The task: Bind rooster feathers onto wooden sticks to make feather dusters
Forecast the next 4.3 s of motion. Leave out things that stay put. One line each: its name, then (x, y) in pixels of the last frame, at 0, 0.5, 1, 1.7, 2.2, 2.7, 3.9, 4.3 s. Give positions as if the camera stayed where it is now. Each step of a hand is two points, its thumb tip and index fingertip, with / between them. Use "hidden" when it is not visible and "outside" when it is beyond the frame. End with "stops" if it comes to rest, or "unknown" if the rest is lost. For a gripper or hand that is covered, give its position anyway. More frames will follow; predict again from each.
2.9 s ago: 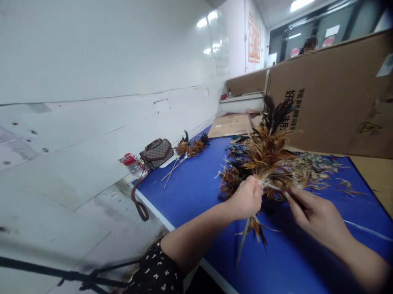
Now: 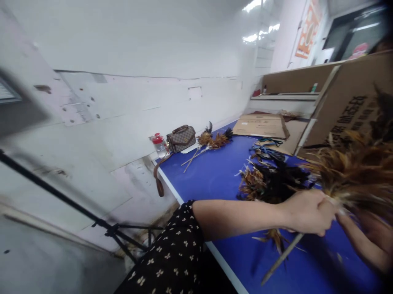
brown and black feather duster: (353, 176) (343, 181) (359, 191) (352, 202) (346, 215) outside (367, 185) (348, 186)
left hand: (346, 217)/(330, 217) (344, 206)/(330, 215) (331, 212)/(322, 219) (312, 205)/(312, 204) (323, 201)/(316, 201) (362, 176)/(328, 179) (339, 209)/(330, 217) (321, 204)/(313, 215)

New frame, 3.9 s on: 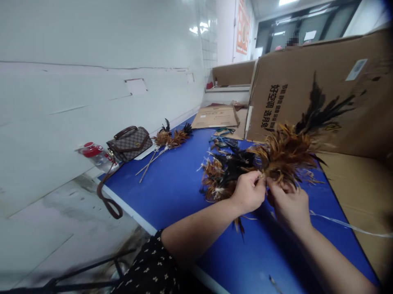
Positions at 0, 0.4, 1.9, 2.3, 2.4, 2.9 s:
brown and black feather duster: (284, 154) (275, 157) (337, 132) (338, 135) (323, 135) (317, 138)
white binding string: hidden (327, 219) outside outside outside outside
left hand: (271, 177)/(267, 185) (262, 176)/(257, 187) (306, 188)/(294, 193) (304, 195)/(292, 193) (299, 195)/(287, 192) (295, 201)/(299, 207)

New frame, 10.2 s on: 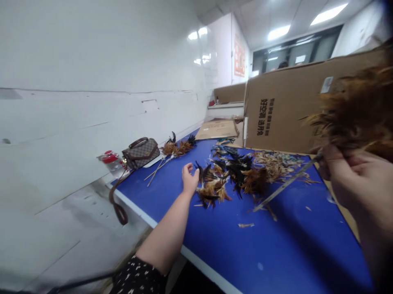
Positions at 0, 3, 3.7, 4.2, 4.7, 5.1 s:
brown and black feather duster: hidden (300, 132) (325, 129) (321, 130) (317, 132) (315, 131)
small dark feather tuft: hidden (240, 134) (289, 133) (284, 135) stops
left hand: (198, 170)/(192, 165) (246, 155)/(240, 156) (300, 154)/(287, 158) (292, 154)/(283, 158) (298, 160)/(285, 163) (297, 161)/(288, 164)

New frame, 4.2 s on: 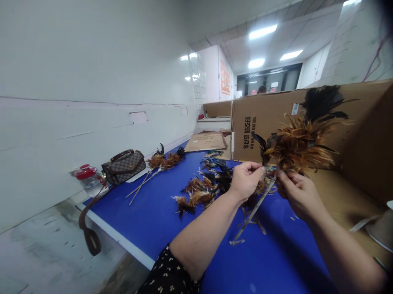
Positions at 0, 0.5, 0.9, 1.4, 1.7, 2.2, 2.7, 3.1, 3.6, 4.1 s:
brown and black feather duster: (292, 147) (290, 148) (288, 148) (289, 147) (288, 147) (286, 149) (283, 149) (284, 150) (290, 149) (294, 151)
white binding string: (362, 224) (360, 224) (357, 225) (358, 225) (358, 224) (354, 225) stops
left hand: (272, 168)/(265, 170) (277, 173)/(267, 175) (277, 174)/(270, 177) (275, 172)/(270, 175) (274, 169)/(267, 172) (273, 176)/(267, 177) (271, 180)/(267, 179) (270, 182)/(267, 180) (275, 182)/(271, 182) (277, 177)/(271, 180)

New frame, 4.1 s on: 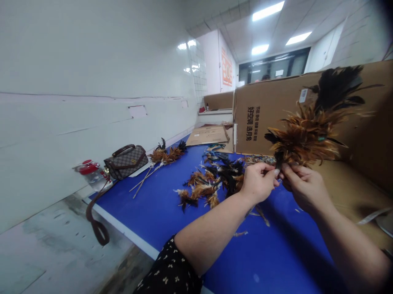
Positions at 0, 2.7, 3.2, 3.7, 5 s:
brown and black feather duster: (302, 140) hidden hidden (234, 120) (276, 138)
white binding string: (370, 217) hidden hidden (265, 177) (276, 205)
right hand: (280, 165)/(282, 176) (191, 205)/(182, 199) unknown

